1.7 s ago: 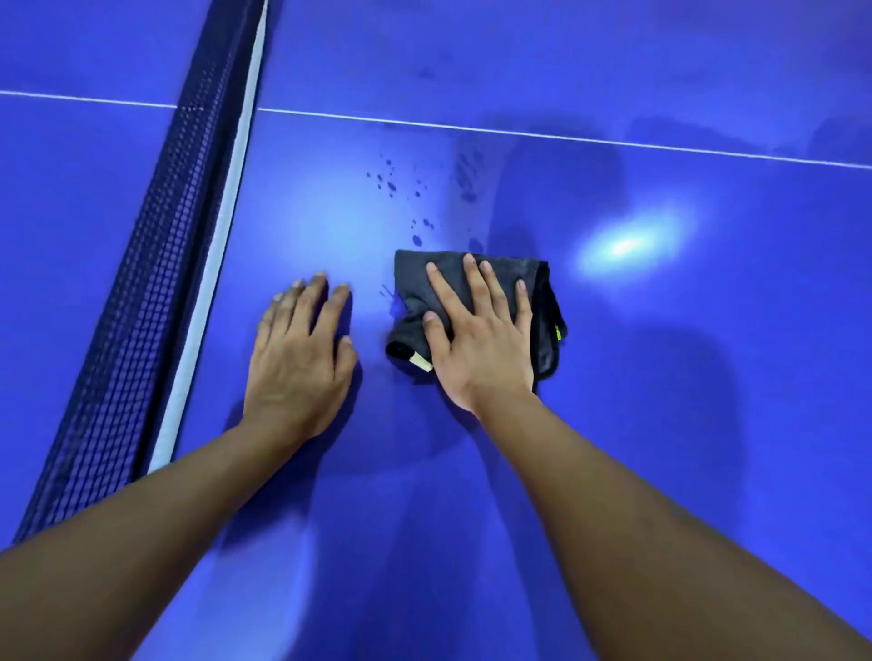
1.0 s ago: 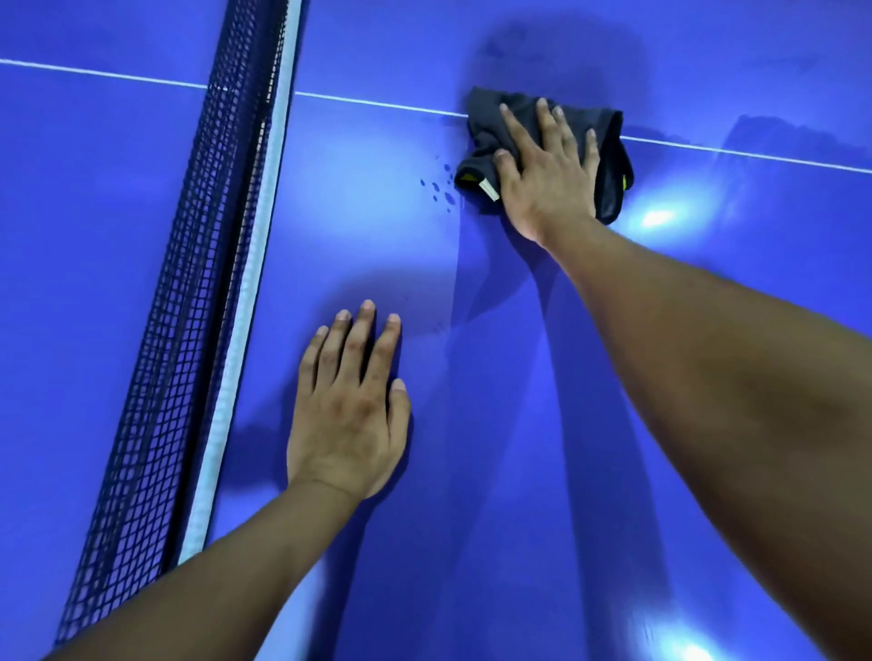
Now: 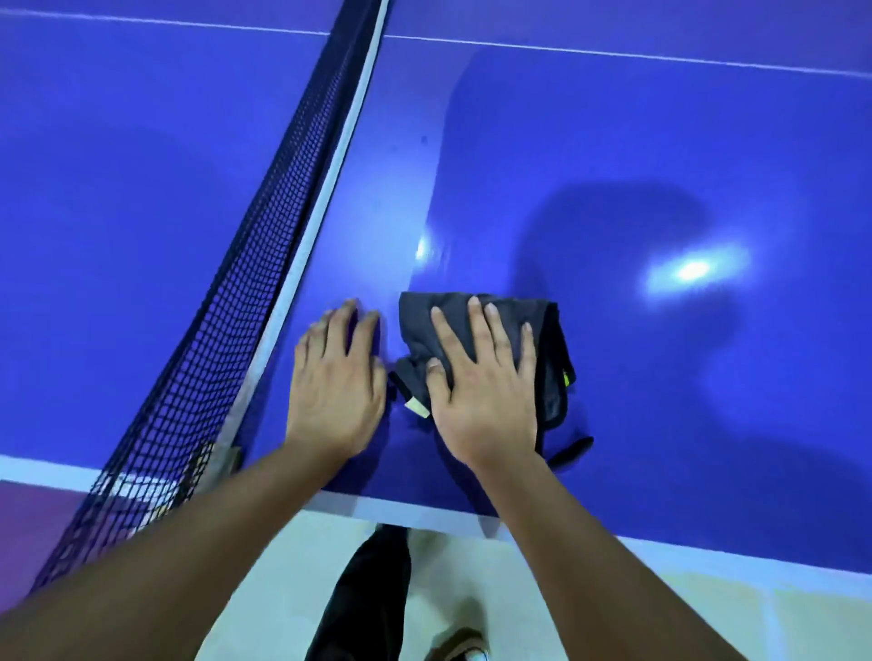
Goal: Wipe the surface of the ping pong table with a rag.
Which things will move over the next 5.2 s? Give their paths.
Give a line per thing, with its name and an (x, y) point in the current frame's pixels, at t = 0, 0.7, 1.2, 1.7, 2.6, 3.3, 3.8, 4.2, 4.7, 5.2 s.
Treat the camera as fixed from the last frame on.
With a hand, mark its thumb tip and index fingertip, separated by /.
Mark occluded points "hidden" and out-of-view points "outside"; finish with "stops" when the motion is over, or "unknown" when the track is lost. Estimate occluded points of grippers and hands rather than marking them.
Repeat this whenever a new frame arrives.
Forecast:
dark gray rag: (482, 363) (333, 424) (349, 345) (349, 361) (384, 235) (437, 116) (424, 111) (424, 57) (398, 119) (419, 98)
left hand: (371, 364)/(364, 327) (266, 573)/(242, 496) (246, 517)/(238, 450) (265, 474)/(270, 420) (318, 338)/(319, 299) (362, 193)/(355, 164) (354, 166)/(338, 139) (356, 183)/(342, 164) stops
right hand: (438, 362)/(443, 314) (289, 449)/(277, 394) (304, 352)/(310, 303) (303, 358)/(310, 311) (343, 235)/(349, 195) (403, 108)/(411, 83) (394, 110)/(395, 85) (391, 51)/(396, 29) (370, 118)/(364, 92) (389, 92)/(391, 67)

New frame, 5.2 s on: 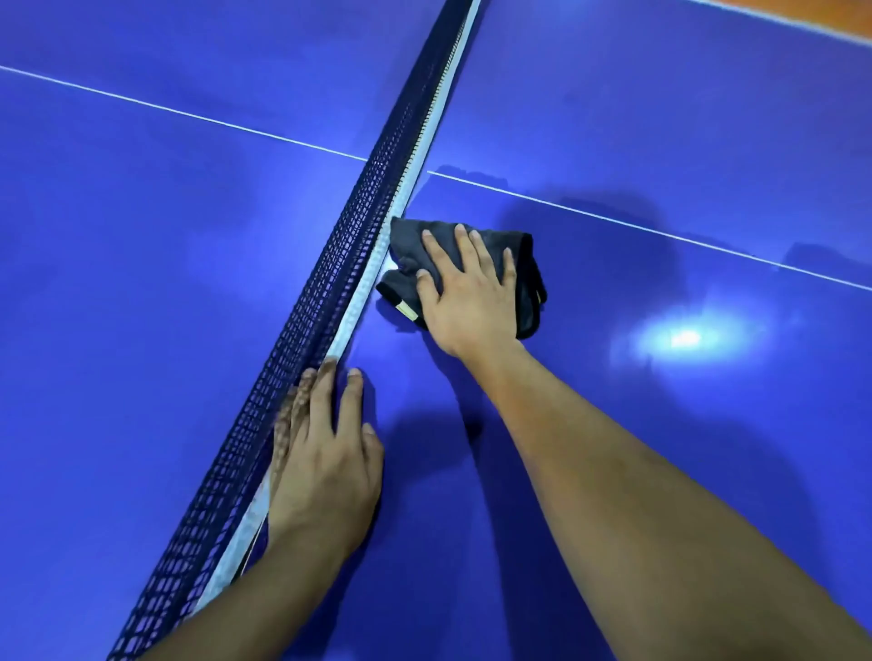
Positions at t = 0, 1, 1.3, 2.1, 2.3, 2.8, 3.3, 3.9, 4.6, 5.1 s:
dark gray rag: (463, 278) (792, 311) outside (452, 327) (412, 333) (721, 420) outside (581, 500) (494, 550) outside
left hand: (361, 427)/(348, 381) (553, 465)/(531, 410) (563, 469)/(538, 411) (425, 490)/(410, 431) (418, 509)/(402, 447) (640, 660)/(616, 568) outside/(673, 601) outside outside outside
right hand: (425, 270)/(432, 231) (759, 292)/(772, 262) outside (413, 339)/(410, 291) (373, 348)/(367, 301) (686, 420)/(686, 370) outside (536, 512)/(529, 443) (454, 572)/(449, 504) outside

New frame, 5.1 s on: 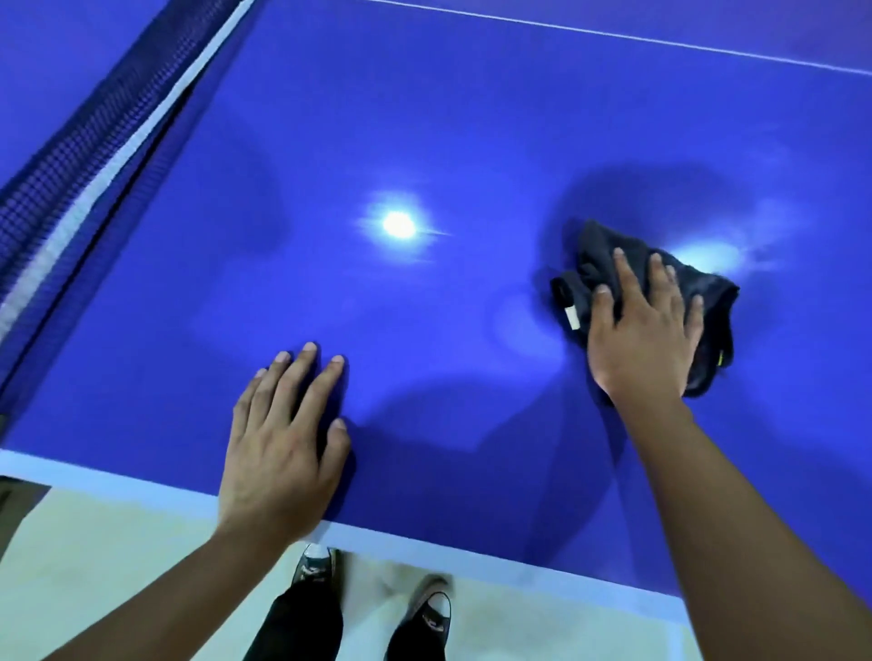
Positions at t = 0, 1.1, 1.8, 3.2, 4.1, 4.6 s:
dark gray rag: (646, 313) (127, 306) (354, 367) (142, 371) (312, 66) (325, 77)
left hand: (333, 420)/(330, 365) (38, 515)/(41, 446) (134, 600)/(144, 505) (4, 527)/(7, 459) (200, 244)/(204, 212) (195, 266)/(192, 236)
right hand: (605, 292)/(627, 254) (70, 314)/(86, 264) (309, 366)/(326, 316) (85, 375)/(104, 322) (277, 54)/(284, 32) (281, 72)/(297, 44)

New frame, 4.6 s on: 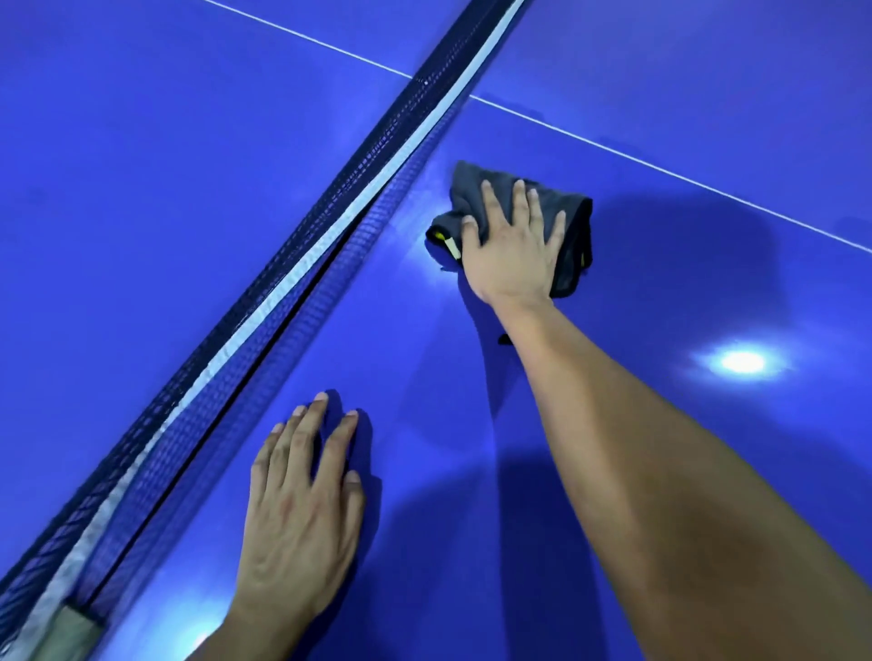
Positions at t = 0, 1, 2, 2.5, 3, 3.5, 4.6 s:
dark gray rag: (515, 230) outside outside outside outside outside (57, 467)
left hand: (346, 472)/(344, 418) outside unknown
right hand: (472, 220)/(492, 185) outside outside unknown

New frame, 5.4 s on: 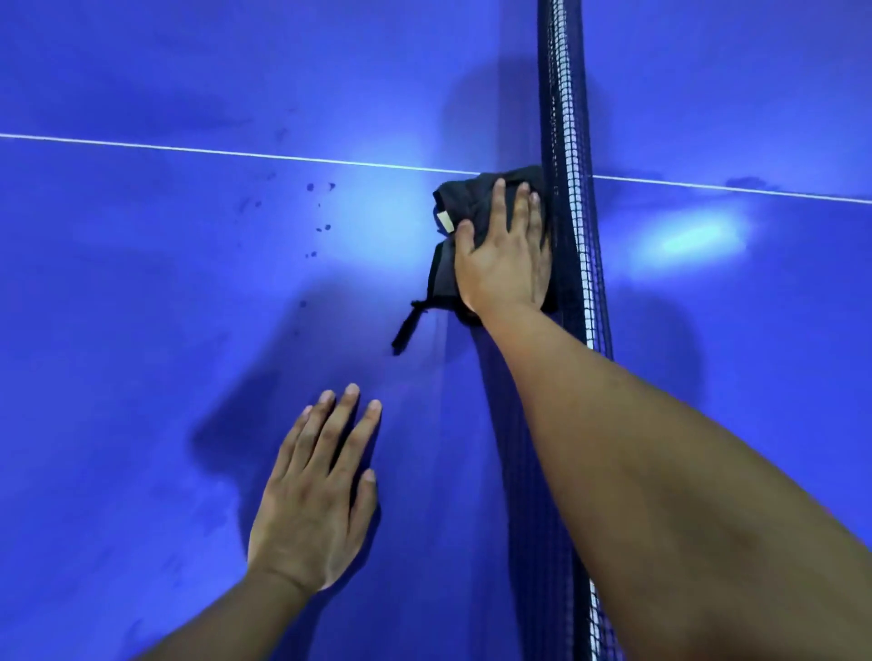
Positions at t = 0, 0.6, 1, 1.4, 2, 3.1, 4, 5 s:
dark gray rag: (496, 245) (488, 333) (480, 555) outside outside (438, 223) (348, 400) outside
left hand: (362, 468)/(366, 404) (365, 462)/(370, 404) (345, 498)/(352, 441) outside outside (263, 255)/(278, 219) (188, 391)/(217, 356) outside
right hand: (469, 222)/(507, 183) (453, 318)/(491, 269) (436, 540)/(483, 475) outside outside (406, 196)/(449, 163) (306, 392)/(333, 333) outside

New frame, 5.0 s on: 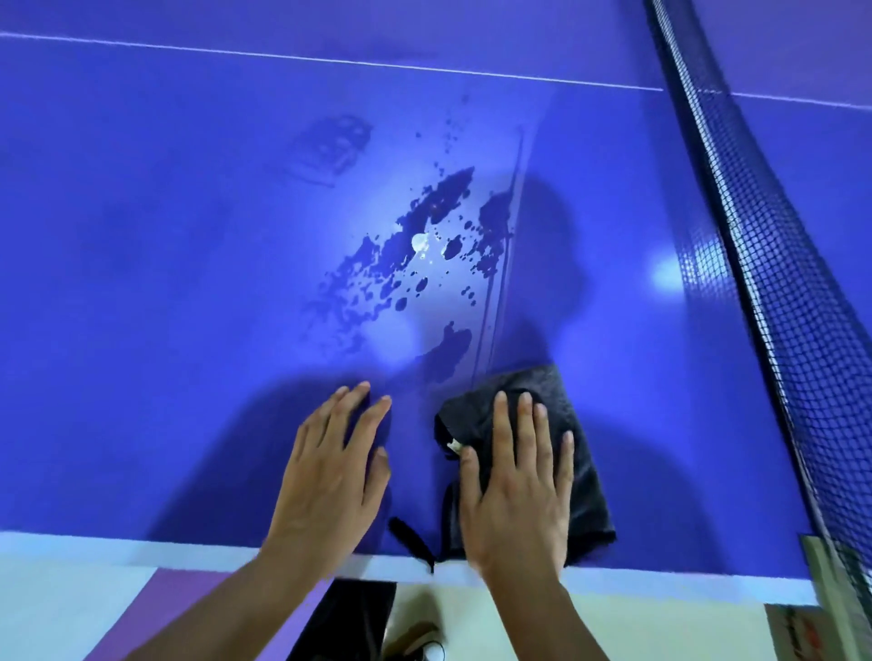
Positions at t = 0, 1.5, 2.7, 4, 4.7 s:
dark gray rag: (522, 467) (503, 115) (393, 515) (452, 102) (417, 121)
left hand: (377, 448)/(381, 407) (401, 151)/(406, 133) (284, 556)/(295, 496) (322, 218)/(323, 196) (321, 212)/(325, 194)
right hand: (474, 450)/(511, 400) (472, 107)/(488, 85) (345, 509)/(377, 449) (420, 89)/(440, 73) (387, 114)/(395, 89)

